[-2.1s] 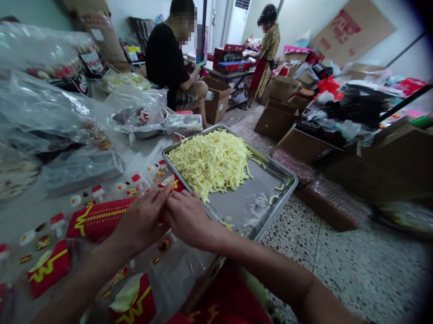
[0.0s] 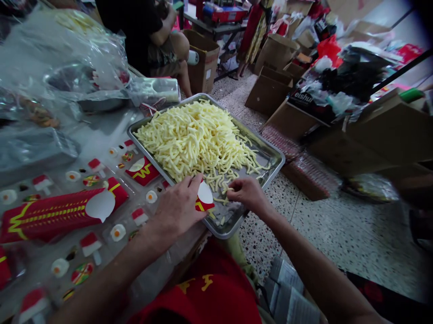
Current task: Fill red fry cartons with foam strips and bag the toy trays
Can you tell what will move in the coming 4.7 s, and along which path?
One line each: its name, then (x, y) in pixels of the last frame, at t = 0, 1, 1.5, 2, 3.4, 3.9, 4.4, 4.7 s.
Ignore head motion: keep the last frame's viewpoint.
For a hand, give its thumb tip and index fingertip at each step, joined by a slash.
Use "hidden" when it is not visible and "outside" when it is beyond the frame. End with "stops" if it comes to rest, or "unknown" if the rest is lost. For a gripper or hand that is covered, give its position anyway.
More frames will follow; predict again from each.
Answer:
red fry carton: (203, 197) (200, 200) (198, 198) (202, 169) (169, 186) (186, 199) (164, 210) (100, 227)
left hand: (204, 207)/(202, 176) (204, 206)/(199, 174) (202, 206)/(197, 176) (213, 177)/(205, 145) (185, 198)/(170, 163) (195, 209)/(185, 177) (164, 214)/(155, 192) (118, 243)/(73, 211)
right hand: (229, 193)/(228, 192) (235, 179)/(233, 173) (234, 181)/(232, 179) (208, 163)/(200, 162) (220, 180)/(207, 186) (219, 183)/(219, 184) (164, 218)/(167, 227) (103, 248)/(92, 238)

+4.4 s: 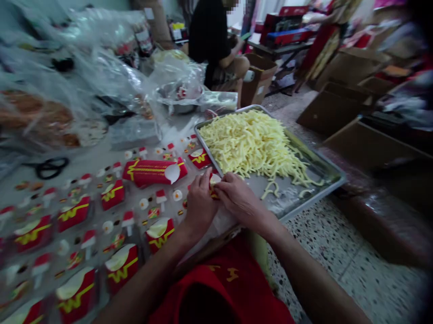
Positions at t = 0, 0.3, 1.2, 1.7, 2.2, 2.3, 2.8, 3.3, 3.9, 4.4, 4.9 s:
red fry carton: (214, 185) (178, 180) (198, 226) stops
red fry carton: hidden hidden hidden (166, 167) (208, 178) (213, 177) (217, 174) (231, 173) (253, 177) (262, 189) (274, 190)
left hand: (215, 187)/(213, 169) (186, 193)/(172, 162) (189, 248)/(179, 199) (168, 180)/(171, 161) (216, 189)/(211, 161) (222, 191)/(213, 161) (227, 186)/(219, 158) (241, 186)/(234, 157) (257, 191)/(254, 160) (261, 201)/(260, 184) (279, 206)/(283, 179)
right hand: (217, 188)/(216, 197) (181, 191)/(176, 183) (188, 198)/(189, 200) (175, 172)/(176, 177) (259, 179)/(255, 178) (281, 179)/(276, 179) (266, 180)/(265, 182) (277, 179)/(276, 183) (273, 186)/(273, 187) (269, 190)/(265, 189) (290, 185)/(286, 182)

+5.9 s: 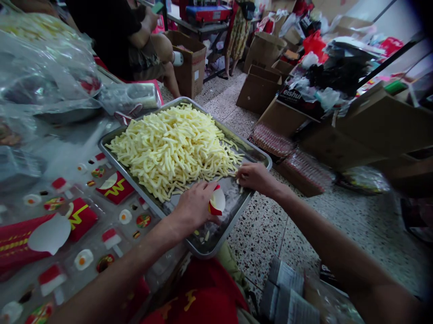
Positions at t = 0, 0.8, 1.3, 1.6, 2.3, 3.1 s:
red fry carton: (216, 201) (208, 187) (199, 203) (207, 196) (204, 197) outside
left hand: (218, 222)/(217, 187) (213, 194)/(206, 177) (205, 207)/(200, 187) (218, 211)/(206, 180) (210, 206)/(202, 184) outside
right hand: (243, 181)/(240, 181) (212, 190)/(207, 186) (204, 203)/(198, 198) (244, 160)/(239, 153) (214, 200)/(207, 198) outside

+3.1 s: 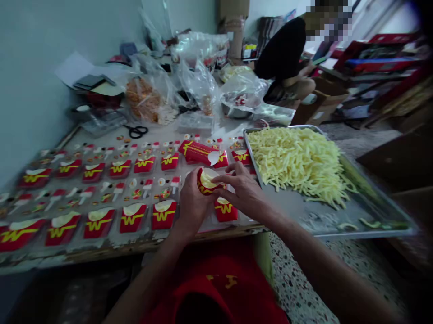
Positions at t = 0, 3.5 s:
left hand: (218, 192)/(203, 170) (231, 129)/(228, 122)
right hand: (216, 189)/(212, 184) (291, 152)/(290, 145)

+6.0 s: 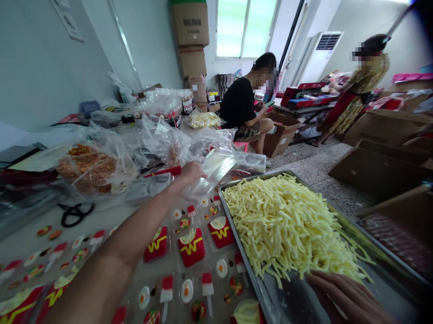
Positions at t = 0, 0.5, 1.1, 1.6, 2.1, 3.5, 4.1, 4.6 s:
stack of clear plastic bags: (211, 173) (207, 169) (173, 204) (179, 182) (180, 225) (186, 237) stops
single clear plastic bag: hidden hidden hidden hidden hidden (208, 201) (138, 257) hidden
left hand: (209, 174)/(202, 174) (202, 181)/(190, 167) (162, 230)/(152, 198) (179, 192)/(167, 172) (187, 221)/(192, 208) (196, 205)/(190, 211) (150, 300)/(151, 270) unknown
right hand: (320, 294)/(307, 279) (300, 287)/(290, 253) (178, 235)/(184, 229) (168, 220)/(174, 208) (223, 244)/(227, 251) (236, 204)/(231, 202) (166, 258)/(171, 238) (187, 249)/(196, 244)

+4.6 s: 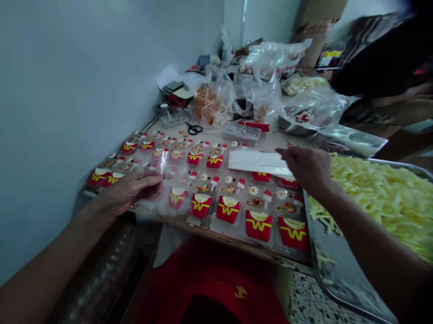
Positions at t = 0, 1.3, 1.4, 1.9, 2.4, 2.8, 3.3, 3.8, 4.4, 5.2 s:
single clear plastic bag: (159, 180) (157, 228) (162, 225) (174, 219) (177, 216) (179, 212) (188, 204) (198, 200) (197, 196) (193, 181)
clear toy tray with fry carton: (203, 197) (204, 195) (201, 187) (207, 188) (206, 195) (216, 207) (227, 210) (229, 193) (230, 198) (217, 190)
left hand: (165, 179)/(164, 184) (156, 221)/(147, 222) (160, 222)/(151, 223) (171, 224)/(164, 222) unknown
right hand: (280, 153)/(282, 158) (200, 206)/(182, 186) (193, 197)/(181, 170) (197, 197)/(192, 170) (196, 202)/(194, 176) (212, 216)/(199, 190) (222, 222)/(212, 192) (222, 203)/(223, 174) (223, 204)/(221, 178) (210, 195)/(211, 166)

